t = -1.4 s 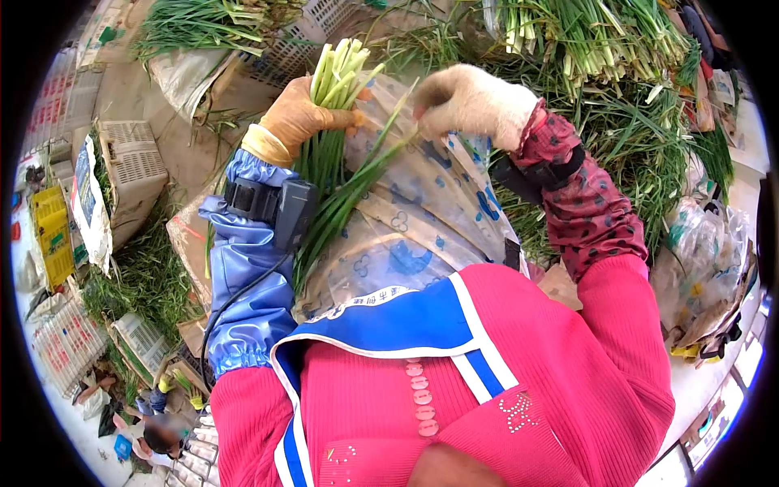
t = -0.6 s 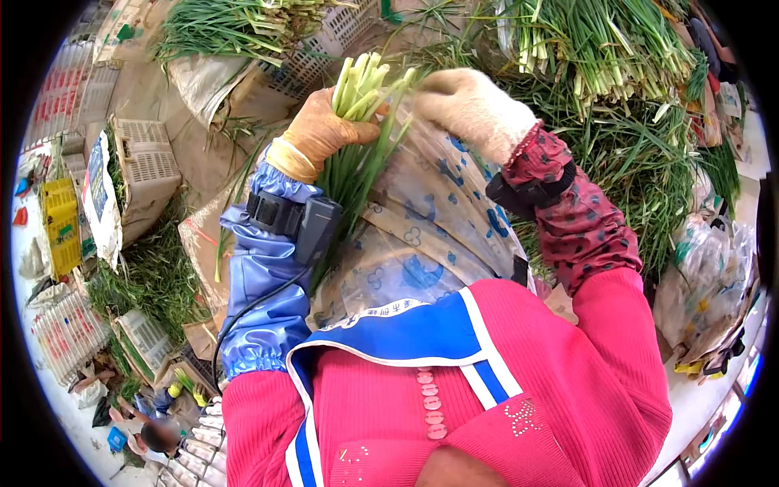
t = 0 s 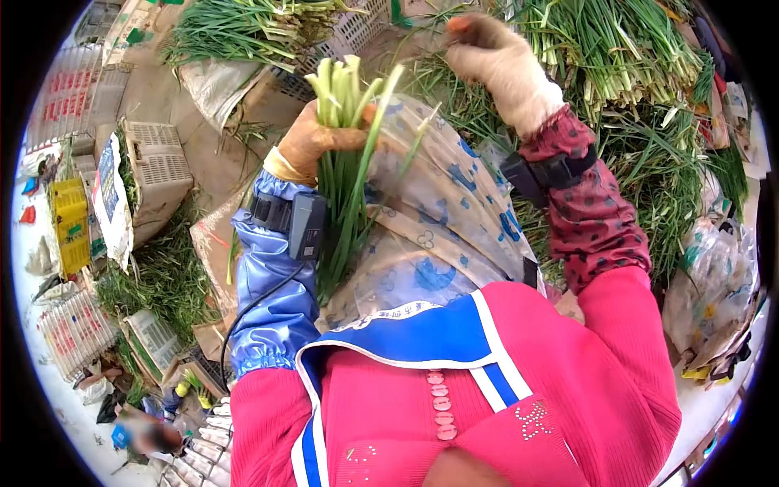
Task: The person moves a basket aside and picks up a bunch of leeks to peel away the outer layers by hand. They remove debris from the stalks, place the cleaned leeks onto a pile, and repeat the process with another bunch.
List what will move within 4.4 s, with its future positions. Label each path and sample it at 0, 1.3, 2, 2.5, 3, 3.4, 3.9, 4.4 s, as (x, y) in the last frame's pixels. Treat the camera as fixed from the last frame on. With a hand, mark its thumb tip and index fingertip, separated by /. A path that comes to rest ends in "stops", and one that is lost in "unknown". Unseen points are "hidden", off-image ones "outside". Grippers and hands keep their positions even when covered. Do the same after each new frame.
bunch of peeled leeks: (341, 170) (253, 133) (354, 190) (367, 182) (173, 57) (135, 67) (254, 145) (182, 221)
left hand: (369, 138)/(373, 109) (253, 41)/(254, 19) (401, 119)/(415, 75) (400, 118)/(427, 75) unknown
right hand: (452, 62)/(445, 32) (447, 169)/(435, 151) (332, 45)/(324, 31) (371, 47)/(345, 12) (312, 73)/(320, 50) outside (320, 140)/(264, 99) (208, 199)/(172, 194)

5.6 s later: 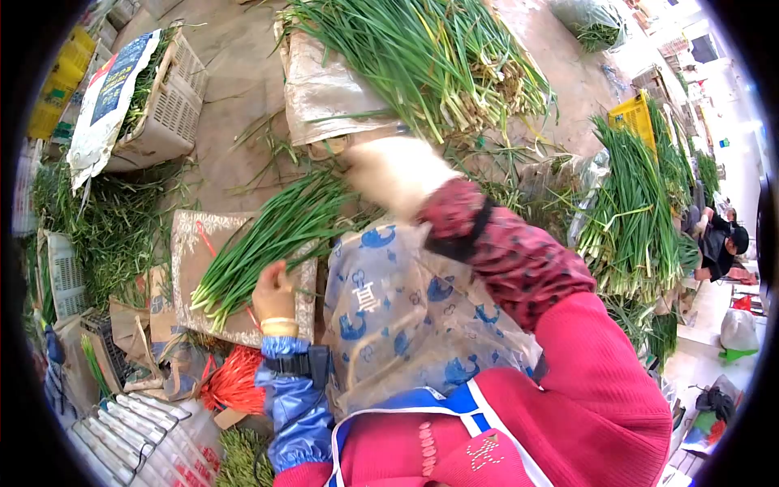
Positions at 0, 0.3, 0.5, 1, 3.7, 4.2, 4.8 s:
white plastic basket piled with leeks: (408, 73) (408, 73) (408, 73) (408, 73) (439, 130) (440, 135) (449, 111)
small bunch of leeks with splayed leaves: hidden hidden (416, 103) (383, 96) (291, 154) (353, 176) (338, 129)
left hand: (284, 271)/(282, 264) (412, 173)/(415, 170) (418, 137)/(414, 143) (401, 129)/(402, 133) (355, 189)/(358, 174) (415, 178)/(414, 175) (382, 147)/(378, 152)
right hand: (362, 175)/(364, 166) (451, 142)/(453, 146) (443, 143)/(445, 141) (413, 184)/(417, 177) (524, 129)/(527, 126) (526, 135)/(528, 134) (537, 212)/(531, 211)

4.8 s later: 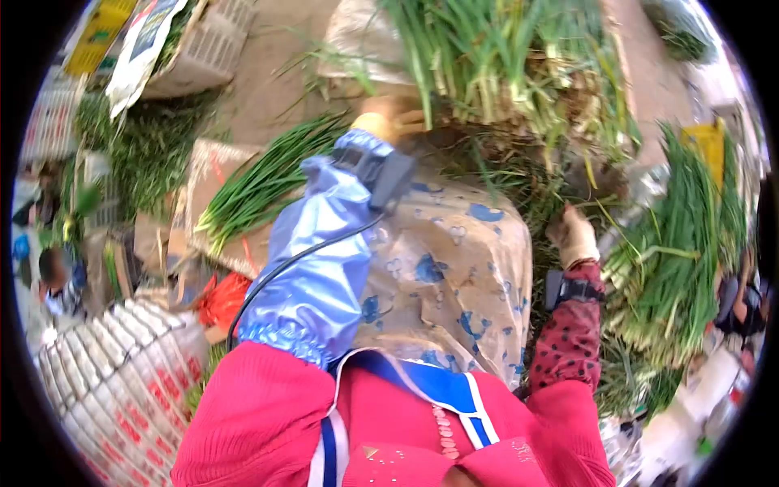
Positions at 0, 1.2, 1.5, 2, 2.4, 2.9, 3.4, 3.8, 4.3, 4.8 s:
small bunch of leeks with splayed leaves: (351, 71) (385, 81) (373, 84) (382, 99) (379, 114) (375, 109) (390, 108) (372, 98) (378, 97) (340, 94)
left hand: (394, 94)/(396, 99) (397, 108)/(410, 120) (392, 113)/(407, 124) (404, 132)/(414, 147) (401, 131)/(417, 133) (397, 130)/(401, 128) (408, 136)/(413, 138) (399, 121)/(400, 119) (406, 138)/(403, 119) (375, 106)/(395, 85)
right hand: (570, 207)/(565, 205) (440, 110)/(444, 110) (421, 116)/(419, 130) (450, 137)/(438, 147) (403, 171)/(400, 177) (400, 139)/(405, 136) (420, 124)/(417, 140) (432, 131)/(428, 133) (402, 122)/(414, 117) (447, 170)/(450, 170)

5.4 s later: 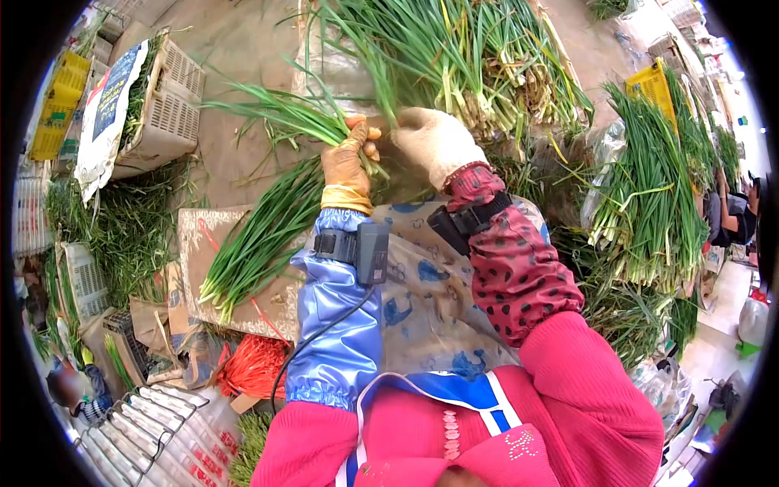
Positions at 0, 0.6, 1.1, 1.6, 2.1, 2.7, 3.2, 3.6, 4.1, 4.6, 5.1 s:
small bunch of leeks with splayed leaves: (310, 119) (320, 122) (318, 125) (334, 112) (347, 110) (349, 114) (334, 119) (366, 111) (361, 117) (329, 124) (338, 122)
left hand: (367, 124)/(364, 120) (373, 130)/(362, 126) (352, 127)/(355, 124) (365, 125)/(372, 115) (387, 126)/(389, 122) (385, 125)/(392, 114) (378, 124)/(381, 120) (404, 131)/(407, 123) (405, 134)/(398, 129) (366, 121)/(368, 120) (374, 124)/(381, 123)
right hand: (398, 132)/(405, 124) (426, 182)/(433, 179) (389, 120)/(392, 119) (387, 164)/(391, 159) (440, 99)/(479, 77) (495, 77)/(490, 69) (443, 183)/(454, 179) (494, 91)/(504, 89) (415, 160)/(421, 143) (447, 244)/(446, 231) (427, 147)/(435, 154)

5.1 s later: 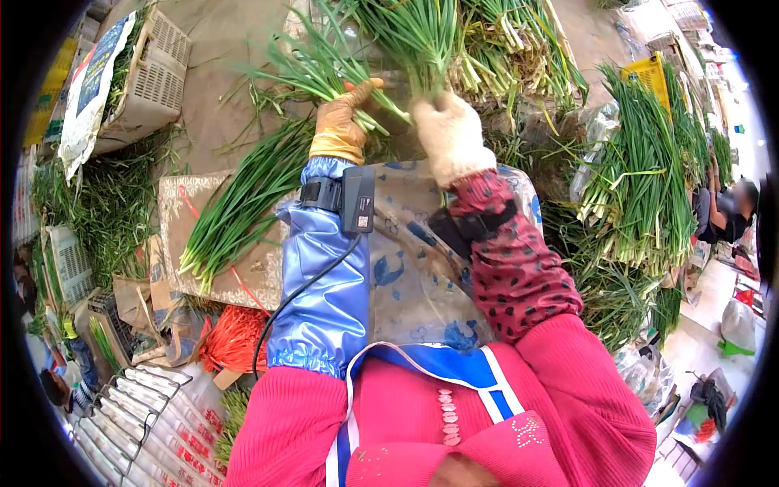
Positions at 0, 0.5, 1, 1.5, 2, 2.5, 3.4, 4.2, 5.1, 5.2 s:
small bunch of leeks with splayed leaves: (326, 79) (334, 77) (336, 71) (346, 67) (324, 73) (339, 69) (329, 82) (339, 81) (293, 91) (294, 90)
left hand: (364, 82)/(371, 82) (362, 80)/(372, 77) (369, 81)/(382, 81) (372, 80)/(393, 88) (354, 69)/(370, 60) (383, 79)/(391, 76) (367, 91)/(364, 90) (384, 99)/(381, 97) (322, 73)/(320, 68) (322, 72)/(324, 65)
right hand: (418, 103)/(426, 113) (430, 128)/(449, 127) (404, 145)/(414, 143) (381, 114)/(393, 106) (452, 71)/(463, 75) (430, 64)/(439, 58) (404, 87)/(402, 88) (404, 100)/(403, 94) (552, 124)/(554, 123) (554, 171)/(565, 161)

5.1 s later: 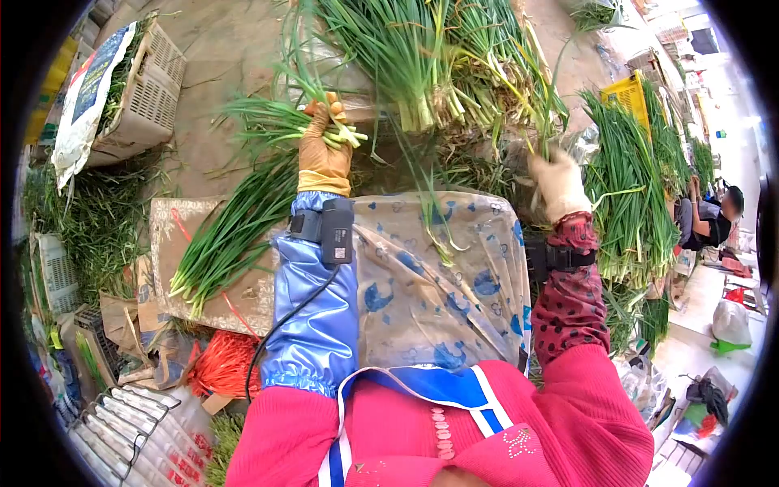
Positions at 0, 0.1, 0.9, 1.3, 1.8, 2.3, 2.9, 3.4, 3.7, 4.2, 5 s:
small bunch of leeks with splayed leaves: (290, 122) (291, 121) (330, 100) (331, 100) (351, 91) (351, 81) (329, 117) (334, 116) (333, 112) (335, 112) (334, 96)
left hand: (318, 106)/(316, 101) (318, 105)/(319, 98) (377, 111)/(374, 109) (380, 113)/(377, 115) (400, 106)/(390, 106) (388, 101)/(378, 99) (361, 133)/(358, 130) (360, 141)/(356, 138) (358, 128)/(362, 130) (363, 137)/(364, 130) (370, 113)/(369, 109)
right hand: (534, 153)/(535, 151) (536, 197)/(546, 187) (425, 70)/(430, 65) (428, 124)/(430, 117) (404, 123)/(411, 124) (423, 151)/(423, 148) (383, 143)/(381, 147) (375, 153)/(378, 147) (374, 154)/(386, 146) (370, 153)/(370, 153) (405, 109)/(422, 111)

